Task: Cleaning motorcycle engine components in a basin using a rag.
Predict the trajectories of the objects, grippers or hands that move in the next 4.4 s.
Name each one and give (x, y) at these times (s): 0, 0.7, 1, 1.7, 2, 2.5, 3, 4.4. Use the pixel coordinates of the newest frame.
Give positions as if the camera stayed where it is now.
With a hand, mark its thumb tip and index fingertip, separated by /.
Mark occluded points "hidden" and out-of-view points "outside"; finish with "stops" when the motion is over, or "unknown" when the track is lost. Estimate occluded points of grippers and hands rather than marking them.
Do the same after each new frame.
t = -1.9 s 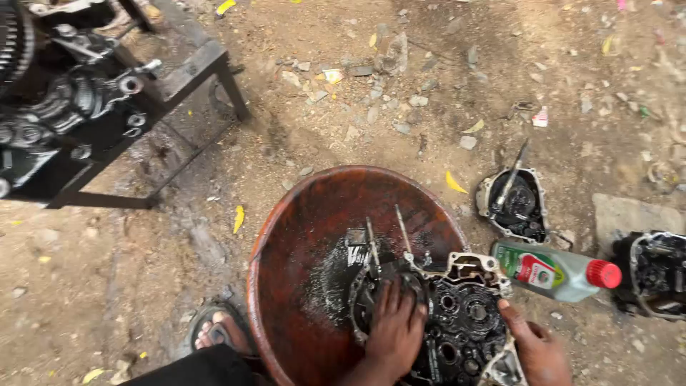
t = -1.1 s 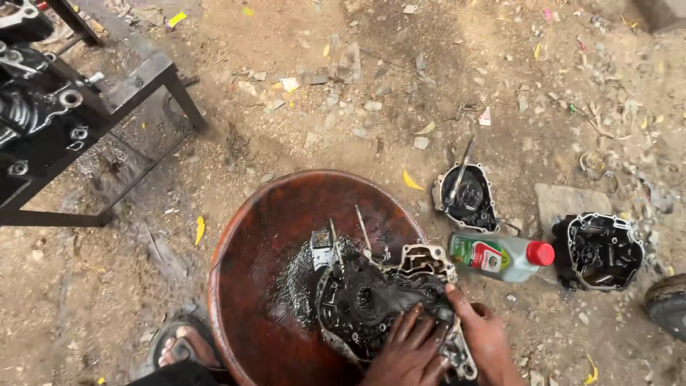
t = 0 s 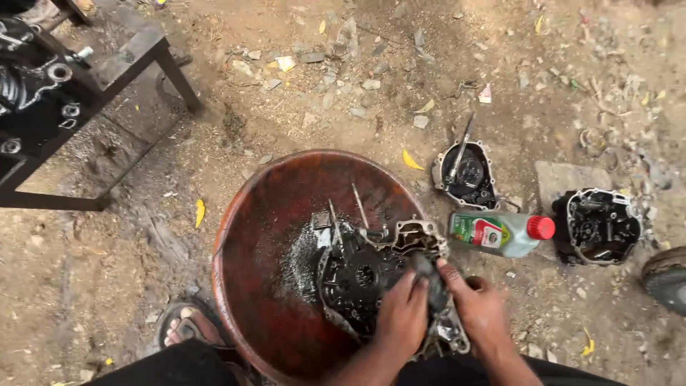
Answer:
dark oily rag: (427, 277) (424, 264) (405, 264) (355, 245) (351, 275) (389, 318) (416, 277) (394, 264)
left hand: (423, 285)/(428, 285) (444, 290)/(441, 274) (439, 280)/(440, 287) (368, 270)/(363, 263) (356, 320)/(353, 312) (404, 364)/(397, 350) (438, 307)/(426, 287) (423, 268)/(432, 272)
right hand: (444, 268)/(457, 291) (452, 265)/(476, 283) (455, 264)/(467, 282) (449, 268)/(462, 285) (457, 260)/(463, 278) (450, 265)/(468, 282) (446, 267)/(456, 292) (462, 262)/(460, 282)

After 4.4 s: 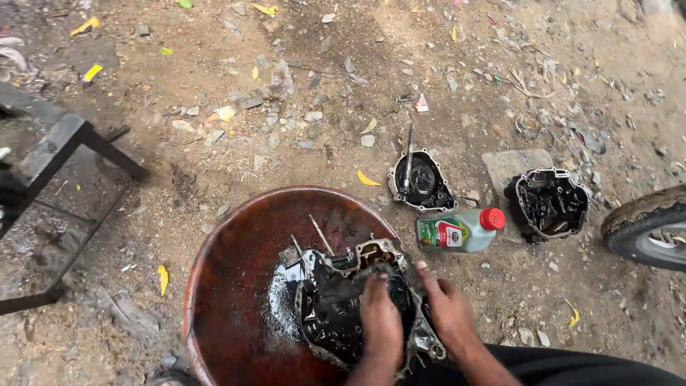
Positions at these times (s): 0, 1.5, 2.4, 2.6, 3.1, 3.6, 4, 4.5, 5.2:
oily engine crankcase half with two long studs: (362, 309) (375, 319) (379, 318) (383, 315) (375, 310) (373, 316) (374, 317) stops
dark oily rag: (364, 285) (331, 312) (318, 291) (326, 282) (309, 321) (321, 294) (329, 295) (328, 309) (328, 304)
left hand: (392, 283)/(403, 284) (322, 314)/(328, 318) (336, 299)/(340, 296) (345, 299)/(352, 302) (311, 327)/(305, 321) (340, 303)/(341, 297) (355, 302)/(343, 288) (361, 312)/(354, 298) (332, 310)/(339, 315)
right hand: (422, 270)/(430, 289) (409, 292)/(434, 289) (414, 293)/(440, 293) (419, 290)/(441, 292) (410, 289)/(435, 290) (402, 291)/(436, 289) (403, 289)/(438, 290) (408, 290)/(434, 283) (409, 291)/(446, 287)

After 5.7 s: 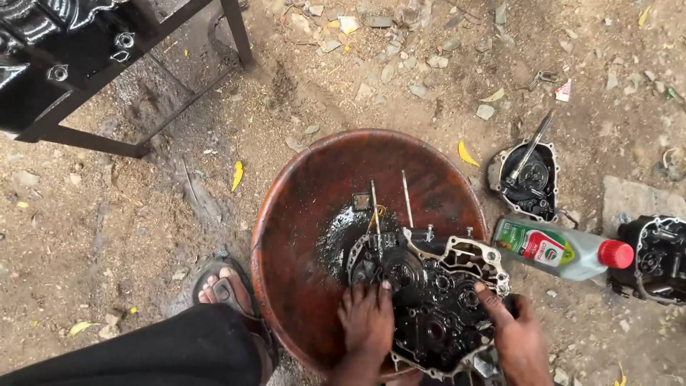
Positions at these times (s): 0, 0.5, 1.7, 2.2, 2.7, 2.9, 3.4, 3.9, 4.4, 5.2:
oily engine crankcase half with two long studs: (430, 303) (428, 301) (423, 299) (420, 305) (424, 300) (424, 300) (425, 302) (422, 298) (416, 296) (424, 295)
dark oily rag: (367, 277) (387, 276) (397, 269) (390, 330) (356, 279) (354, 278) (360, 307) (353, 248) (368, 251) (378, 259)
left hand: (380, 284)/(370, 285) (394, 308)/(398, 303) (421, 327)/(443, 314) (373, 351)/(372, 321) (349, 327)/(367, 302) (343, 318)/(351, 298) (351, 329)/(357, 303) (358, 265)/(355, 263) (398, 272)/(387, 258) (400, 275)/(381, 251)
right hand: (479, 289)/(509, 301) (477, 288)/(507, 304) (481, 282)/(494, 300) (477, 285)/(492, 299) (476, 283)/(491, 301) (475, 284)/(493, 302) (479, 286)/(502, 299) (476, 286)/(494, 304) (465, 291)/(494, 303) (478, 297)/(490, 295)

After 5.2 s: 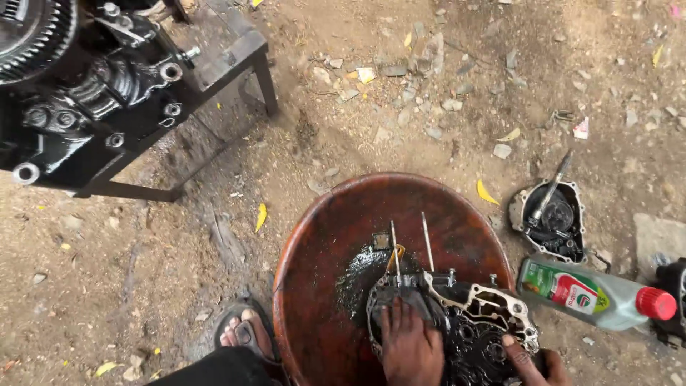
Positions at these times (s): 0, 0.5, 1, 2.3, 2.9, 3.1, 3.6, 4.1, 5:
oily engine crankcase half with two long studs: (452, 338) (451, 343) (452, 347) (444, 343) (445, 348) (446, 344) (448, 348) (440, 344) (436, 343)
dark oily rag: (403, 301) (396, 302) (408, 293) (437, 320) (441, 330) (428, 308) (433, 320) (469, 342) (468, 332)
left hand: (427, 320)/(405, 293) (422, 326)/(418, 300) (424, 305)/(417, 292) outside/(504, 365) outside/(499, 381) (451, 352)/(468, 325) (446, 365)/(455, 354) (514, 367)/(514, 363) (472, 332)/(477, 328)
right hand: (511, 342)/(523, 338) (504, 350)/(526, 344) (509, 335)/(535, 347) (515, 336)/(525, 347) (532, 332)/(546, 337) (532, 331)/(546, 336) (536, 333)/(548, 340) (528, 334)/(544, 339) (515, 321)/(523, 328)

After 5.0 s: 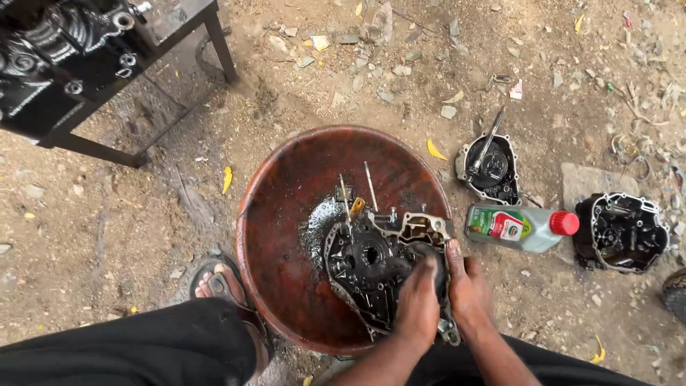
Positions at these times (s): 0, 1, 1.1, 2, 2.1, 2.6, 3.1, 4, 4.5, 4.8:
dark oily rag: (416, 262) (408, 260) (407, 270) (404, 299) (425, 295) (406, 256) (358, 241) (346, 228) (344, 242) (342, 251)
left hand: (418, 259)/(424, 259) (419, 286)/(420, 279) (407, 310)/(411, 290) (405, 311)/(397, 294) (441, 319)/(427, 302) (420, 269)/(399, 255) (373, 246)/(370, 247) (358, 258)/(358, 228) (367, 254)/(353, 234) (366, 276)/(352, 247)

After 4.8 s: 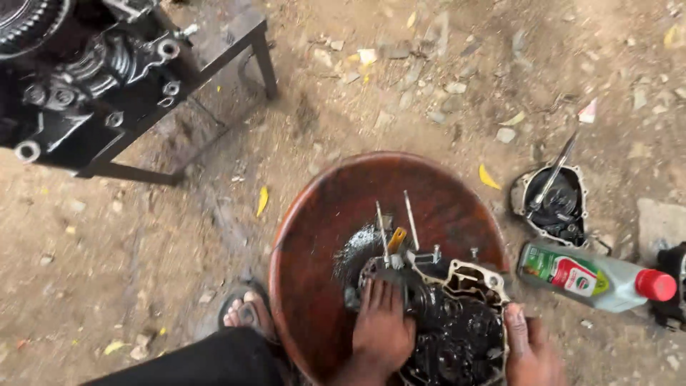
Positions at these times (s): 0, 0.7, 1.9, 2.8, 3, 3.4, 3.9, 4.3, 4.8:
dark oily rag: (382, 283) (377, 271) (404, 268) (389, 281) (386, 298) (370, 304) (377, 329) (383, 329) (403, 287)
left hand: (408, 316)/(393, 279) (388, 296)/(395, 265) (423, 283)/(415, 265) (405, 298)/(389, 285) (393, 305)/(384, 299) (365, 345)/(384, 321) (374, 380)/(393, 344) (368, 357)/(388, 339) (399, 302)/(403, 290)
right hand: (516, 305)/(521, 314) (521, 302)/(529, 313) (538, 309)/(539, 315) (531, 306)/(532, 321) (530, 305)/(532, 320) (529, 307)/(537, 315) (520, 302)/(525, 319) (518, 301)/(521, 316) (515, 299)/(525, 311)

